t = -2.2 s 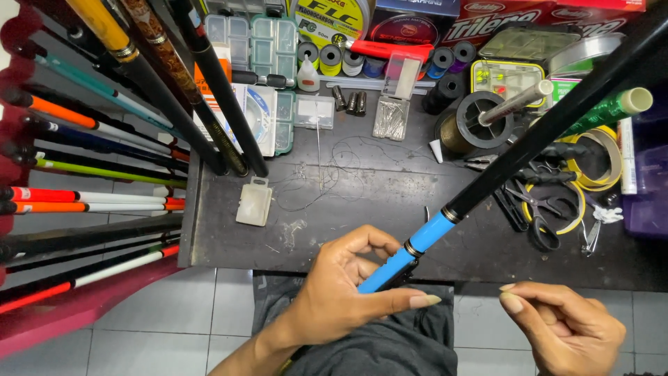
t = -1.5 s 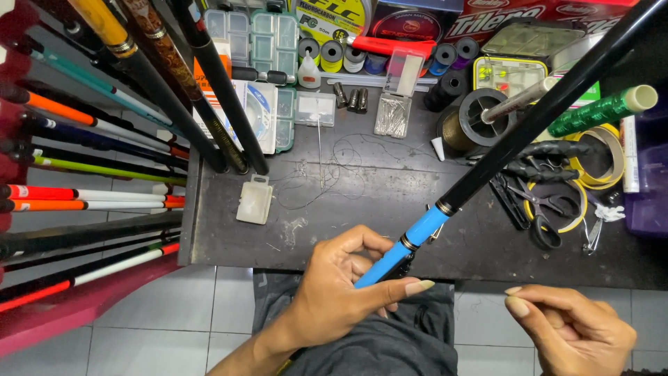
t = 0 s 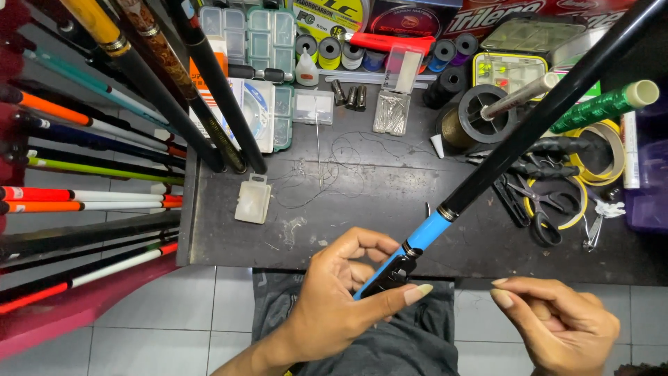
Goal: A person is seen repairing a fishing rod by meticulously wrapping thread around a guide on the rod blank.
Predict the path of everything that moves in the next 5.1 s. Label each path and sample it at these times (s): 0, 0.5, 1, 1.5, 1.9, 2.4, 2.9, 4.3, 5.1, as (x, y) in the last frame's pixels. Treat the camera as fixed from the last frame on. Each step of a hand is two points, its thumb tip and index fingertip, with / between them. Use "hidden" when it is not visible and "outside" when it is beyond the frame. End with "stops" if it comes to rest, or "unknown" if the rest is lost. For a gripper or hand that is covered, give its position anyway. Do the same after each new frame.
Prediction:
black and blue fishing rod: (460, 198) (456, 195) (458, 196) (459, 197) (460, 198) (463, 201) (470, 206) (480, 214) (469, 217)
left hand: (418, 292)/(401, 253) (416, 288)/(393, 252) (417, 294)/(398, 255) (418, 293)/(398, 255) (416, 296)/(398, 257) (413, 299)/(401, 262) (403, 288)/(416, 277) (424, 297)/(431, 276) (432, 283)/(419, 296)
right hand: (496, 290)/(504, 279) (510, 287)/(518, 280) (501, 292)/(508, 285) (500, 289)/(506, 282) (501, 290)/(510, 282) (494, 287)/(503, 278) (490, 291)/(498, 280) (479, 293)/(486, 284) (459, 284)/(465, 275)

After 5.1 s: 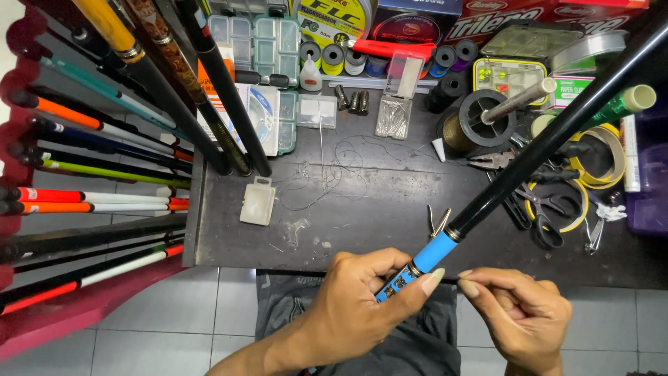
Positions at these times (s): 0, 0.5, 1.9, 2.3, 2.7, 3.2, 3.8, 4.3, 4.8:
black and blue fishing rod: (469, 216) (442, 220) (392, 236) (394, 235) (390, 222) (389, 217) (386, 199) (403, 207) (402, 208)
long metal needle: (322, 143) (322, 143) (312, 131) (315, 127) (331, 119) (325, 117) (452, 247) (399, 291) (394, 295)
left hand: (434, 280)/(420, 293) (398, 278)/(386, 271) (343, 302)/(334, 277) (345, 289)/(337, 269) (346, 274)/(334, 258) (344, 273)/(333, 257) (350, 261)/(335, 242) (368, 266)/(348, 246) (367, 269)/(348, 247)
right hand: (460, 283)/(466, 274) (436, 277)/(434, 262) (310, 151)/(325, 155) (325, 146)/(336, 155) (352, 130)/(357, 137) (347, 129)/(352, 135) (440, 228)/(443, 228) (432, 307)/(441, 303) (430, 311)/(437, 306)

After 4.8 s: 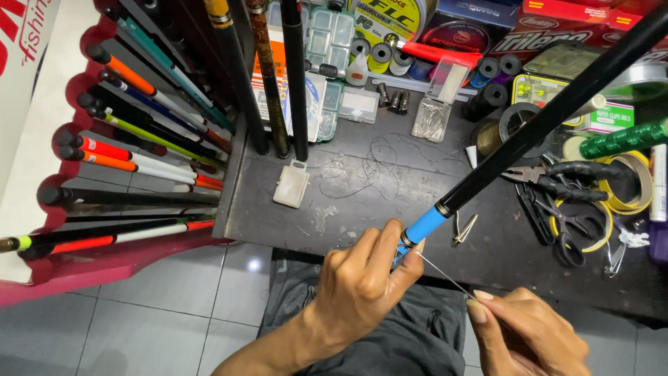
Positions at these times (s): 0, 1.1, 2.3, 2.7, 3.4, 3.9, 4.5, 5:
black and blue fishing rod: (460, 193) (454, 198) (462, 191) (462, 192) (463, 190) (478, 198) (488, 199) (489, 195)
long metal needle: (445, 275) (379, 186) (352, 147) stops
metal nail clippers: (462, 230) (462, 230) (462, 230) (462, 230) (462, 230) (474, 230) (480, 230) (482, 227)
left hand: (418, 248)/(400, 227) (411, 256)/(397, 241) (425, 244)/(403, 223) (423, 245)/(403, 226) (426, 244)/(409, 228) (440, 252)/(424, 237) (453, 249)/(438, 247) (457, 252)/(435, 222)
right hand: (473, 297)/(481, 293) (377, 157)/(387, 170) (441, 232)/(455, 255) (430, 238)/(459, 265) (467, 226)/(485, 215) (456, 226)/(468, 235) (461, 229)/(468, 234) (463, 227)/(469, 233)

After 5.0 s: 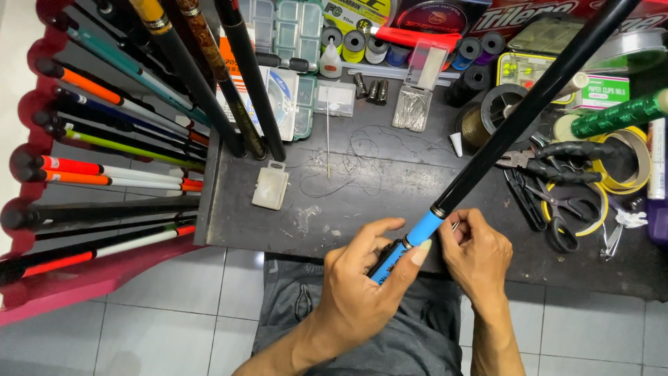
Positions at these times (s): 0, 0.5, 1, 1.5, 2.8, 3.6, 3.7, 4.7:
black and blue fishing rod: (455, 194) (453, 197) (445, 199) (442, 193) (446, 200) stops
metal nail clippers: (456, 225) (458, 231) (463, 255) (444, 248) (477, 290) (434, 285) stops
left hand: (422, 257)/(403, 225) (426, 274)/(411, 245) (423, 276)/(414, 278) (421, 270)/(417, 261) (414, 290)/(425, 259) stops
right hand: (446, 220)/(453, 226) (456, 238)/(456, 238) (465, 267)/(463, 259) (430, 285)/(442, 251) (483, 309)/(545, 280) (433, 318)/(481, 306) (434, 318)/(480, 304) (445, 313)/(474, 295)

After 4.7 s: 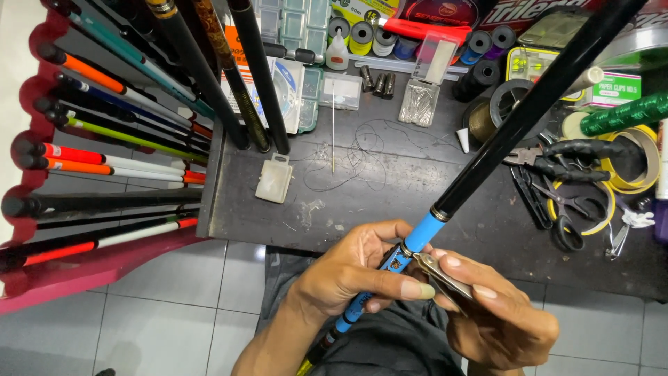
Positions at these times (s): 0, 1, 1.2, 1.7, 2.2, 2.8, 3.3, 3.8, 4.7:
black and blue fishing rod: (454, 196) (404, 167) (402, 167) (360, 161) (344, 162) (354, 162) (381, 184) (436, 202) (465, 195)
metal nail clippers: (441, 277) (471, 219) (471, 219) (471, 219) (471, 219) (471, 219) (471, 219) (471, 219) hidden
left hand: (419, 289)/(429, 256) (406, 250)/(390, 217) (401, 248)/(384, 216) (374, 236)/(360, 209) (365, 236)/(345, 210) (371, 238)/(349, 213) (376, 257)/(360, 223) (400, 274)/(379, 230) (420, 261)/(397, 225)
right hand: (453, 311)/(484, 293) (449, 224)/(443, 206) (417, 268)/(384, 243) (603, 252)/(595, 251) (649, 199)/(646, 200) (610, 184)/(620, 194) (602, 198)/(613, 191) (565, 213)/(557, 208) (459, 213)/(462, 190)

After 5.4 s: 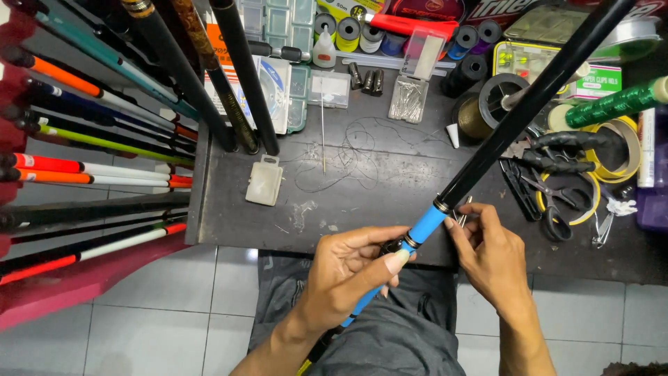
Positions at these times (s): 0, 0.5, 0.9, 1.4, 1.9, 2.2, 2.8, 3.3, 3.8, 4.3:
black and blue fishing rod: (457, 190) (462, 197) (461, 200) (463, 202) (463, 199) (466, 202) (458, 198) (461, 199) (461, 194) (455, 194)
metal nail clippers: (462, 213) (462, 220) (462, 221) (464, 220) (462, 222) (464, 222) (467, 222) (473, 253) (460, 287) (438, 283)
left hand: (399, 261)/(413, 230) (402, 264)/(416, 238) (403, 268)/(416, 237) (405, 272)/(419, 238) (403, 267)/(417, 236) (406, 267)/(419, 241) (425, 281)/(390, 237) (403, 262)/(403, 261) (399, 263)/(405, 259) (398, 266)/(401, 257)
right hand: (449, 225)/(464, 216) (453, 227)/(464, 215) (455, 228)/(464, 216) (457, 228)/(466, 216) (457, 226)/(463, 220) (458, 228)/(466, 226) (460, 237)/(466, 235) (479, 258)/(474, 263) (460, 315)/(513, 284) (427, 313)/(478, 300)

